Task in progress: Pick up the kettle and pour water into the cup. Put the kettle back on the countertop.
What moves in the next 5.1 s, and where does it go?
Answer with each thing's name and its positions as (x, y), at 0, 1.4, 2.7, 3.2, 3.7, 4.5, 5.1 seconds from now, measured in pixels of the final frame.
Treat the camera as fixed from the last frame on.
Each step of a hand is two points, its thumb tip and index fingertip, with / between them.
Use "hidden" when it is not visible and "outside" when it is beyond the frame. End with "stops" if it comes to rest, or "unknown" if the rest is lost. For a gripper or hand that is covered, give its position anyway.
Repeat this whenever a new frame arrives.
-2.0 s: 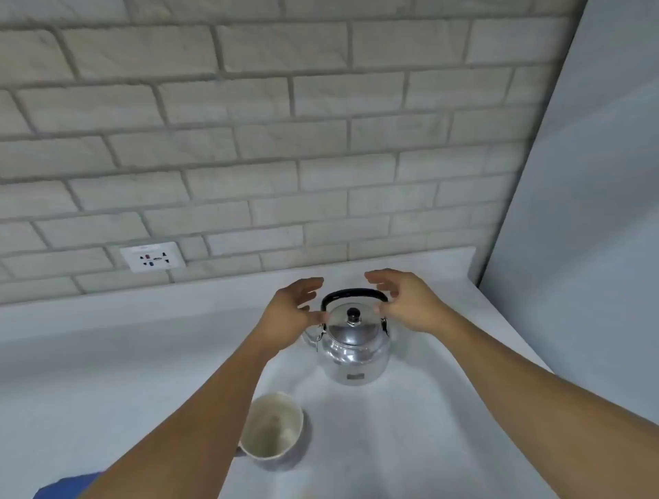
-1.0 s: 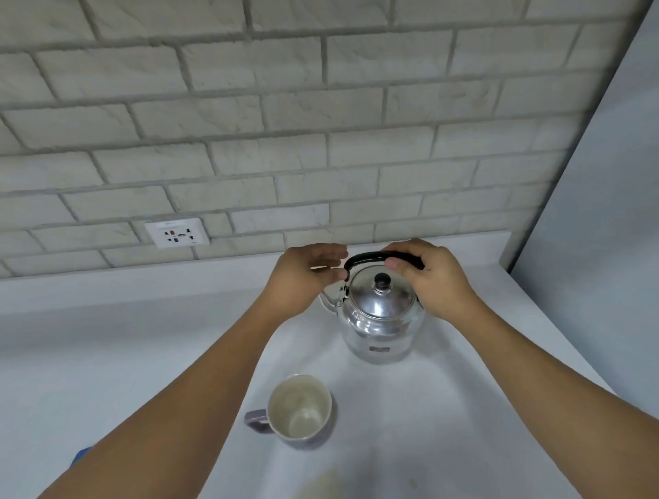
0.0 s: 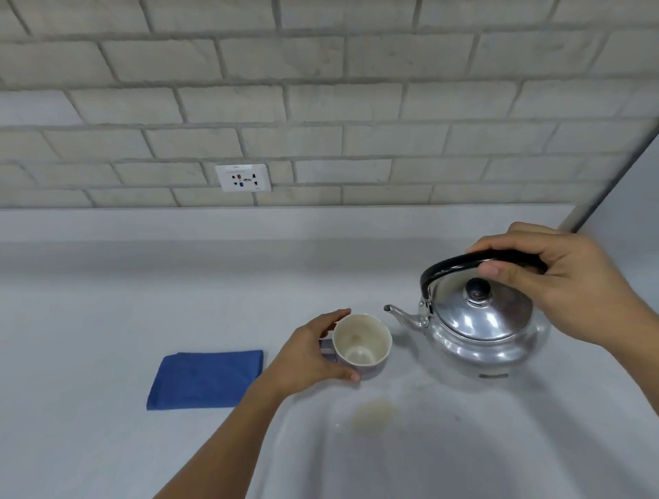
silver kettle with black handle: (482, 327) (474, 327) (483, 326) (486, 328) (477, 343) (469, 284) (443, 289)
left hand: (361, 382)/(352, 312) (361, 377)/(352, 316) (361, 377)/(353, 317) (360, 378)/(352, 316) (353, 366)/(345, 297) (443, 231)/(447, 223) (426, 252)/(429, 244)
right hand: (485, 268)/(471, 254) (426, 288)/(416, 290) (419, 286)/(413, 289) (453, 282)/(442, 275) (474, 292)/(470, 280) (481, 218)/(480, 207) (464, 244)/(457, 236)

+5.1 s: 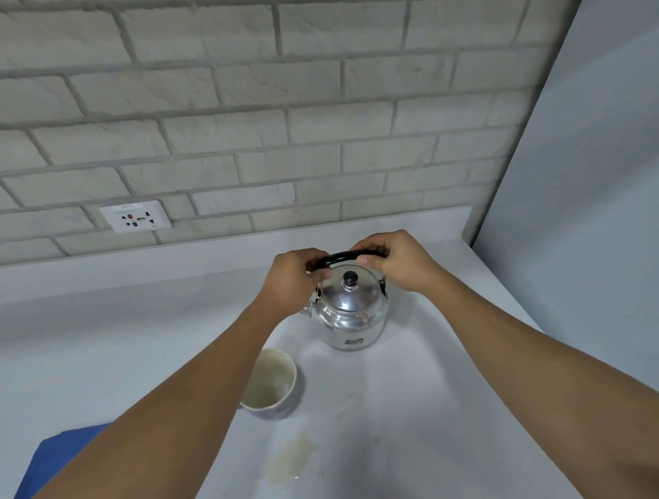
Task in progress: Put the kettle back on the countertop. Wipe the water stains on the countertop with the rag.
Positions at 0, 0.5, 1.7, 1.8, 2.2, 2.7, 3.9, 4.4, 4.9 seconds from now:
folded blue rag: (62, 458) (62, 458) (62, 458) (62, 458) (98, 461) (100, 461) outside outside outside
left hand: (327, 273)/(330, 264) (328, 275)/(329, 265) (83, 484)/(93, 386) outside/(84, 403) (64, 463)/(73, 425) (62, 456)/(73, 453) outside outside outside/(184, 476)
right hand: (360, 260)/(351, 253) (359, 262)/(352, 254) (126, 427)/(135, 370) (120, 439)/(131, 384) (137, 436)/(153, 398) (139, 433)/(146, 431) (341, 492)/(329, 493) (363, 482)/(366, 462) outside/(388, 477)

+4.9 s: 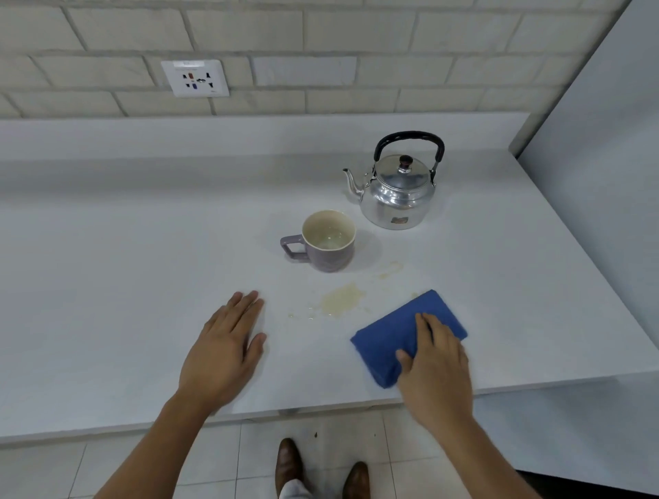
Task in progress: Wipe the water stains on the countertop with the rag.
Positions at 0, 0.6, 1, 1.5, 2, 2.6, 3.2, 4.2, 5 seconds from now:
folded blue rag: (406, 335) (379, 304) (405, 286) (389, 328) (301, 343) (274, 325) (312, 364) (293, 339) (195, 293)
left hand: (260, 332)/(257, 299) (259, 332)/(256, 300) (259, 331)/(257, 299) (261, 339)/(254, 299) (259, 342)/(239, 296) (262, 347)/(231, 291) (262, 327)/(260, 307) (253, 329)/(251, 318) (152, 287)/(146, 280)
right hand: (401, 350)/(422, 317) (368, 321)/(373, 287) (392, 296)/(408, 270) (382, 345)/(387, 309) (303, 363)/(292, 327) (274, 344)/(266, 308) (350, 341)/(345, 318) (334, 331)/(334, 327) (236, 276)/(235, 263)

